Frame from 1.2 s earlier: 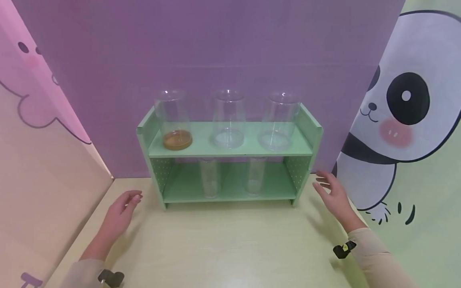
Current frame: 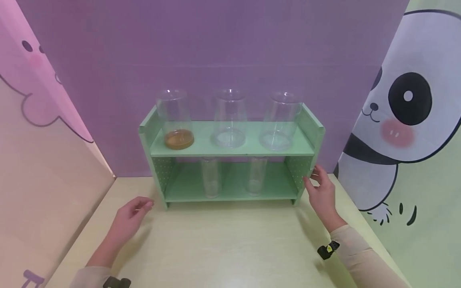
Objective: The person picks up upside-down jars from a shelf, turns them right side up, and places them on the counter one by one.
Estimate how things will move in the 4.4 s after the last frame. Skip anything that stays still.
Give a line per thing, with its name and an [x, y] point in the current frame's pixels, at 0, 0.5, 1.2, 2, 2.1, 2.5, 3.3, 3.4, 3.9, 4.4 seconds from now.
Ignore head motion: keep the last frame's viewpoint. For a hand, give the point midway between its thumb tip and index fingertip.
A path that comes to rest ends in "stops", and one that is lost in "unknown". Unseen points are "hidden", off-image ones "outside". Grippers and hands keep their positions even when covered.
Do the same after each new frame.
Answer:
slim clear lidded jar: [210, 175] [210, 175] [210, 175] [210, 175] [210, 175] [210, 175] [211, 181] [211, 182] [213, 188] [219, 194]
left hand: [149, 201] [178, 199] [198, 184] [203, 180] [204, 179] [204, 179] [205, 185] [205, 187] [207, 194] [213, 203]

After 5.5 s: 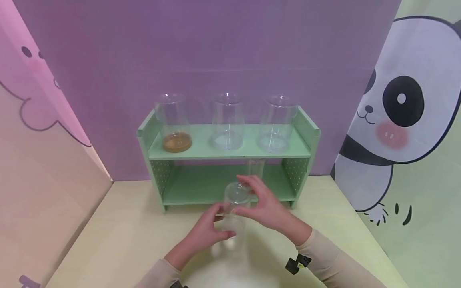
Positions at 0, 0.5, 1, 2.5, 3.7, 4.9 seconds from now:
slim clear lidded jar: [235, 215] [237, 217] [238, 214] [231, 204] [230, 208] [235, 211]
left hand: [228, 217] [230, 218] [232, 221] [201, 206] [217, 183] [229, 186]
right hand: [228, 191] [229, 197] [229, 196] [246, 201] [231, 218] [226, 219]

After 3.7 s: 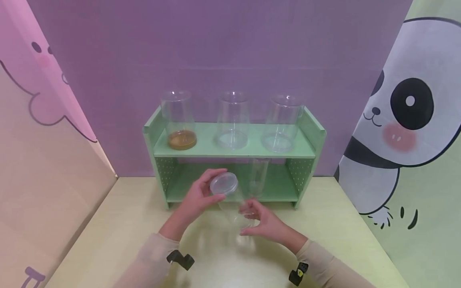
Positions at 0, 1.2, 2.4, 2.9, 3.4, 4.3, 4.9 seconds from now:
slim clear lidded jar: [233, 206] [238, 210] [227, 212] [223, 211] [205, 210] [173, 206] [172, 207]
left hand: [221, 182] [233, 185] [224, 188] [220, 188] [201, 188] [168, 186] [165, 188]
right hand: [234, 217] [229, 217] [306, 162] stops

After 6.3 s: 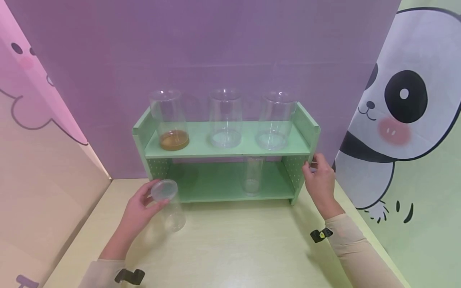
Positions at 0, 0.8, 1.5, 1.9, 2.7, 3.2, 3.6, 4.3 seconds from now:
left hand: [160, 189] [145, 163] stops
right hand: [300, 161] [300, 160] [300, 160] [302, 166] [252, 182] [246, 180] [245, 178] [244, 189]

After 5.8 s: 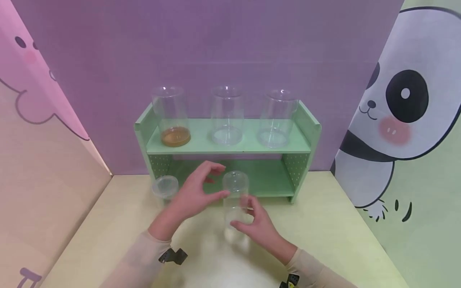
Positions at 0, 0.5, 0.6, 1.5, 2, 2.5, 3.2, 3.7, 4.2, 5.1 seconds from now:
slim clear lidded jar: [236, 202] [233, 205] [233, 205] [235, 193] [235, 194] [238, 192] [243, 203] [243, 204] [244, 208] [246, 210]
left hand: [222, 180] [233, 184] [231, 184] [204, 188] [203, 192] [211, 204] [229, 213] [231, 214] [198, 186] [140, 144]
right hand: [229, 207] [226, 208] [227, 208] [245, 196] [250, 191] [253, 178] [239, 182] [238, 184] [237, 186] [237, 188]

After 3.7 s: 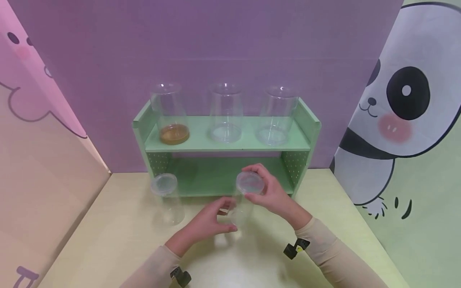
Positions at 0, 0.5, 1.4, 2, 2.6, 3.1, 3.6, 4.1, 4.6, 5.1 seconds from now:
slim clear lidded jar: [243, 202] [244, 206] [245, 209] [241, 209] [215, 206] [201, 204] [193, 203] stops
left hand: [230, 212] [197, 184] [139, 142] stops
right hand: [237, 182] [237, 184] [236, 186] [230, 188] [203, 187] [189, 186] [180, 186] stops

